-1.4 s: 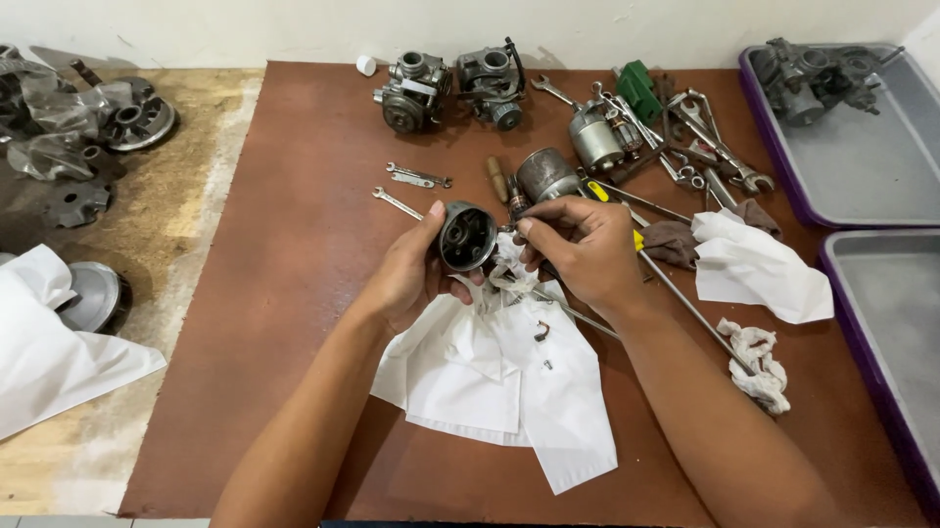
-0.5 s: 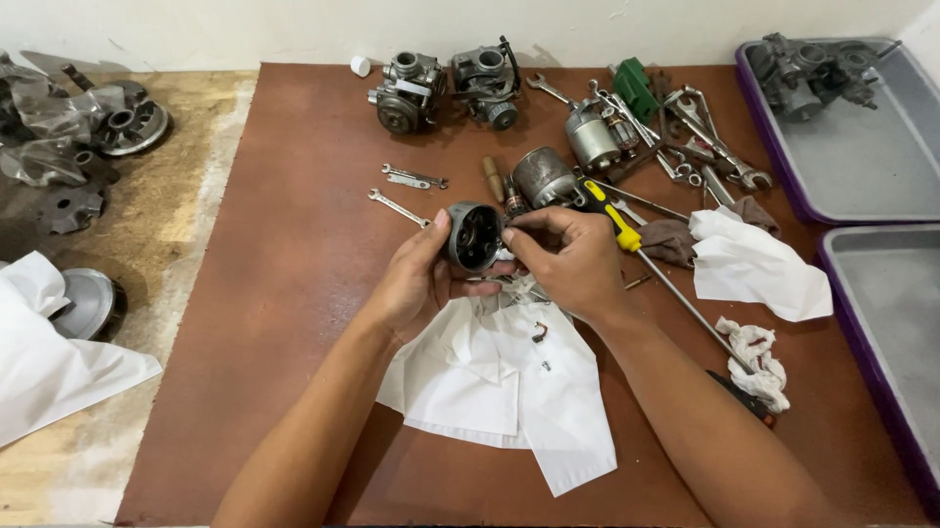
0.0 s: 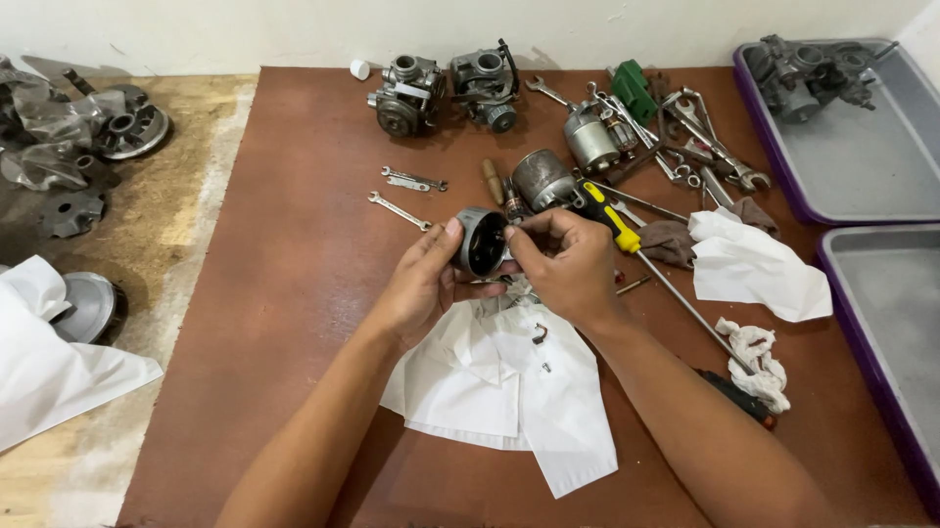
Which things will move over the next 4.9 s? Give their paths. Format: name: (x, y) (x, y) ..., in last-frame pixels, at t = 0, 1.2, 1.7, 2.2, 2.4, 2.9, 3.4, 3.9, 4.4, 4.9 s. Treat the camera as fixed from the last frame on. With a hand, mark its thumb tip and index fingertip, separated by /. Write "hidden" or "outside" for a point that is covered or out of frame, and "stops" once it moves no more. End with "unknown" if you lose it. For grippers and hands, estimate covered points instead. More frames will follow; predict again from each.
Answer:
round gray metal motor end cap: (479, 242) (480, 242) (484, 243) (487, 244) (458, 231) (394, 231) (403, 256) (389, 260) stops
black plastic brush holder ring: hidden hidden hidden hidden hidden (463, 261) (463, 261) (463, 261) (466, 263) (487, 256)
small carbon brush with wire lead: hidden hidden hidden hidden (508, 227) (501, 282) (507, 249) (511, 246) (515, 242) (521, 238)
left hand: (454, 219)/(479, 225) (467, 226)/(468, 230) (470, 230)/(468, 233) (476, 238)/(464, 230) (441, 215)/(443, 215) (380, 202)/(386, 226) (389, 215)/(390, 251) (391, 217)/(394, 264) stops
right hand: (517, 231)/(519, 233) (514, 236)/(504, 224) (509, 235)/(501, 228) (508, 237)/(504, 228) (521, 230)/(516, 226) (517, 290)/(508, 283) (516, 252)/(511, 251) (477, 239)/(472, 234) (487, 250)/(482, 252) (538, 231)/(532, 226)

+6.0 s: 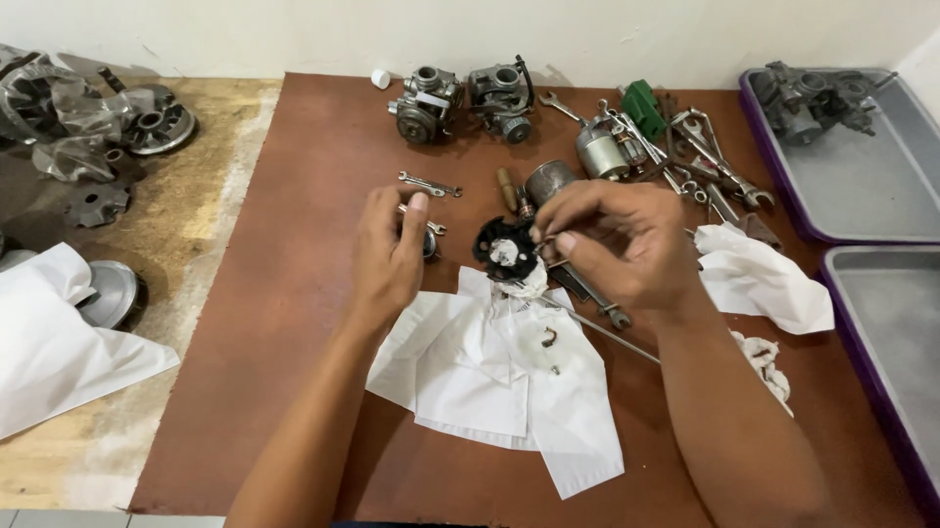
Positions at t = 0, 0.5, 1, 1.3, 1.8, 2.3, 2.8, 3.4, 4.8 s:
black plastic brush holder ring: (505, 251) (491, 242) (485, 242) (478, 239) (478, 237) (483, 241) (334, 166) (416, 210) (473, 221)
small carbon brush with wire lead: (540, 241) (517, 224) (514, 223) (508, 231) (508, 228) (501, 217) (486, 254) (472, 287) (472, 287)
left hand: (421, 203)/(429, 197) (507, 305)/(493, 202) (494, 272)/(485, 214) (483, 266)/(464, 211) (489, 265)/(465, 205) (491, 269)/(474, 212) (364, 184)/(341, 164) (431, 242)/(415, 176) (381, 205)/(322, 157)
right hand: (563, 238)/(558, 240) (535, 223)/(528, 221) (532, 221)/(522, 216) (526, 225)/(521, 222) (524, 227)/(520, 225) (511, 217)/(514, 218) (485, 263)/(488, 259) (468, 260)/(471, 246) (474, 251)/(483, 192)

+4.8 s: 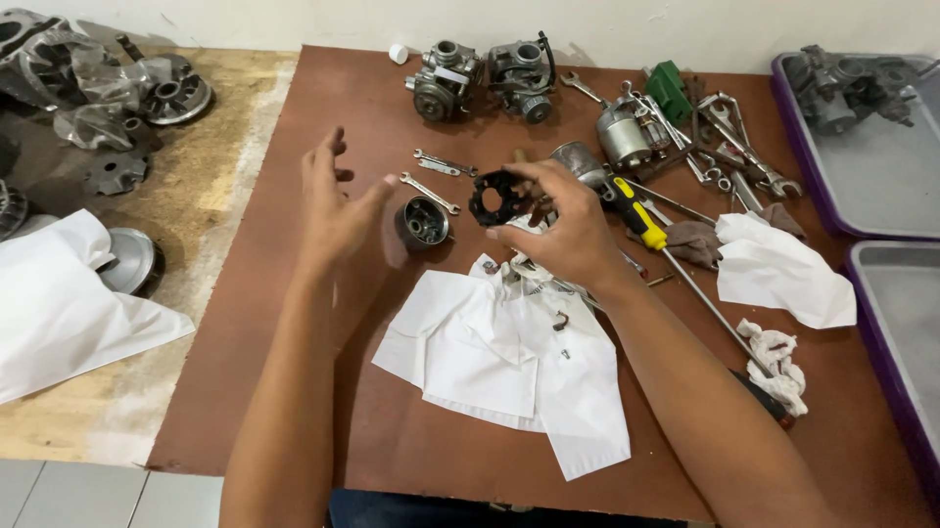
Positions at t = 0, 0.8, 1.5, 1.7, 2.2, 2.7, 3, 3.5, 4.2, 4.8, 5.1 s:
round gray metal motor end cap: (421, 223) (426, 225) (424, 237) (429, 244) (442, 249) (445, 250) (450, 247) (453, 245) (465, 241) (456, 226) (454, 223)
black plastic brush holder ring: (495, 198) (484, 218) (477, 227) (464, 243) (454, 252) (455, 254) (454, 256) (450, 254) (454, 246) (445, 236) (442, 234)
left hand: (400, 181)/(342, 129) (410, 184)/(417, 186) (403, 184)/(431, 210) (410, 188)/(431, 220) (416, 184)/(451, 201) (417, 178)/(440, 187) (424, 179)/(430, 187) (393, 170)/(435, 182) (458, 207)/(457, 192) (455, 200)/(428, 169) (450, 200)/(425, 165)
right hand: (494, 230)/(505, 169) (475, 234)/(500, 190) (464, 246)/(486, 198) (454, 268)/(472, 219) (436, 271)/(461, 228) (441, 268)/(466, 232) (437, 272)/(469, 243) (433, 271)/(472, 240) (444, 273)/(472, 221) (461, 264)/(468, 204) (459, 267)/(468, 202)

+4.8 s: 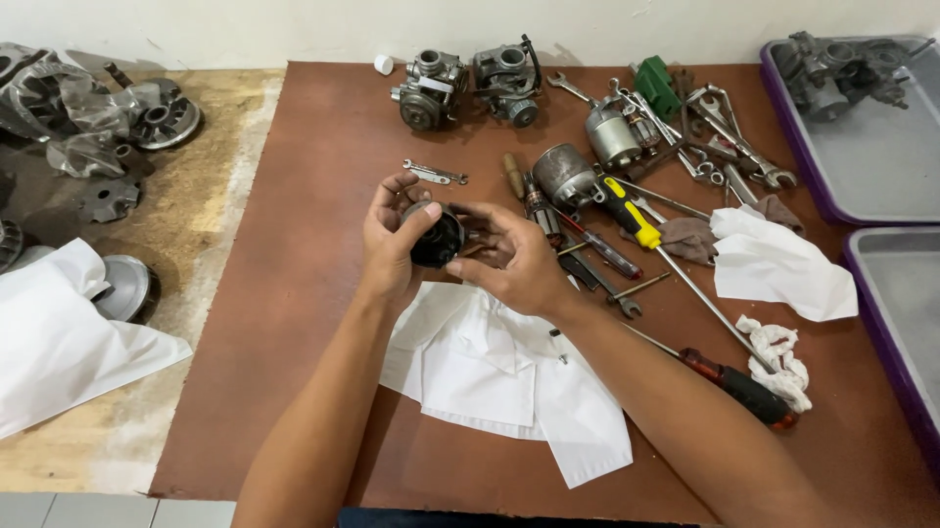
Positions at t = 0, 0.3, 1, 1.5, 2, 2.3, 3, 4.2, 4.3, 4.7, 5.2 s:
black plastic brush holder ring: (433, 243) (430, 241) (429, 240) (445, 228) (443, 229) stops
left hand: (440, 207)/(413, 177) (435, 207)/(409, 173) (420, 207)/(421, 175) (375, 193)/(419, 168) (372, 191)/(420, 168) (386, 201)/(416, 165) (379, 197)/(418, 168) (386, 193)/(422, 171) (386, 193)/(421, 171) (390, 192)/(426, 170) (381, 190)/(424, 171)
right hand: (450, 271)/(455, 210) (448, 274)/(454, 208) (453, 253)/(456, 206) (470, 235)/(465, 195) (460, 244)/(460, 198) (462, 261)/(462, 194) (453, 258)/(449, 198) (463, 254)/(457, 206) (462, 253)/(456, 207) (462, 255)/(459, 208) (456, 251)/(460, 209)

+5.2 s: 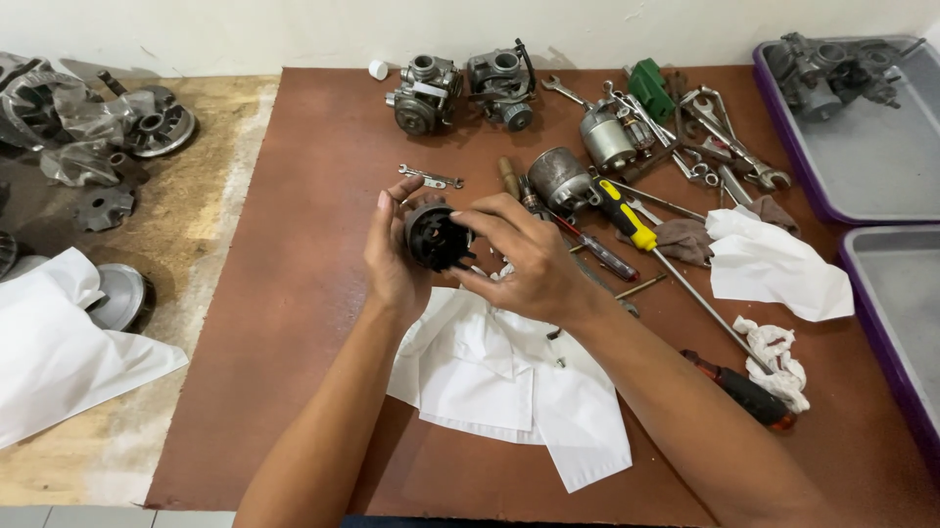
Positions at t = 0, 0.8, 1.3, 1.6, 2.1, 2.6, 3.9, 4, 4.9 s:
round gray metal motor end cap: (435, 236) (443, 242) (444, 241) (443, 240) (440, 243) (442, 245) (457, 253) (459, 254) (470, 249)
black plastic brush holder ring: (439, 241) (443, 247) (444, 244) (443, 243) (440, 246) (442, 257) (457, 267) (458, 267) (470, 258)
left hand: (376, 196)/(419, 176) (435, 215)/(426, 184) (429, 203)/(421, 179) (424, 206)/(423, 182) (393, 209)/(428, 181) (401, 240)/(436, 187) (429, 239)/(445, 211) (429, 248)/(446, 212) (456, 257)/(458, 192)
right hand: (451, 255)/(454, 214) (444, 263)/(457, 220) (450, 249)/(454, 210) (466, 233)/(462, 210) (469, 234)/(465, 212) (475, 244)/(468, 213) (463, 242)/(475, 231) (464, 242)/(481, 234) (469, 234)/(490, 225)

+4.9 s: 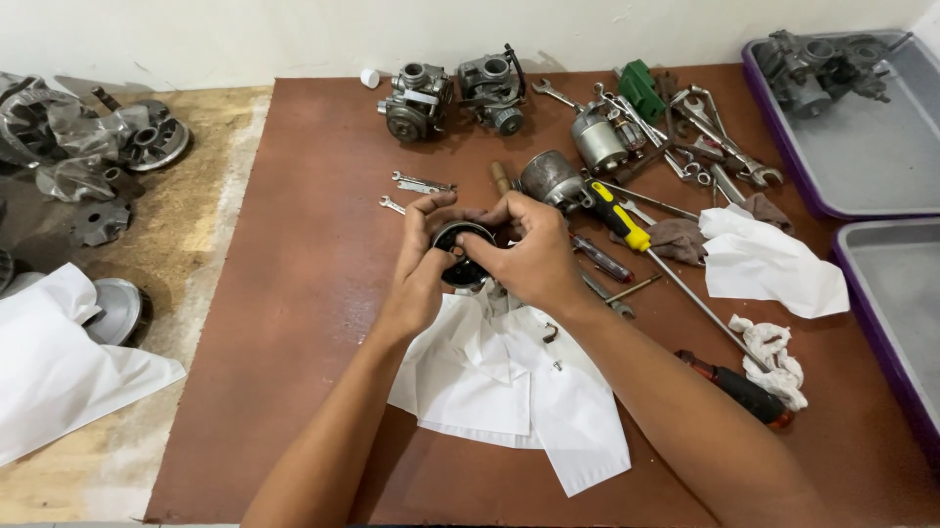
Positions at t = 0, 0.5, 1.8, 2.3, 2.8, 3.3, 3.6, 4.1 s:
round gray metal motor end cap: (463, 252) (454, 245) (388, 222) (422, 237) (423, 238) (420, 241) (425, 243) (428, 244)
black plastic brush holder ring: (463, 261) (456, 246) (389, 222) (427, 240) (425, 239) (420, 242) (425, 244) (428, 245)
left hand: (449, 261)/(449, 197) (442, 246)/(441, 197) (381, 226)/(369, 189) (412, 231)/(411, 200) (412, 234)/(408, 196) (407, 236)/(404, 196) (414, 236)/(417, 195) (416, 238)/(419, 195)
right hand: (461, 238)/(482, 228) (487, 223)/(469, 215) (487, 284)/(480, 285) (488, 279)/(479, 288) (487, 283)/(476, 282) (481, 234)/(450, 230) (470, 233)/(429, 233) (476, 237)/(446, 241)

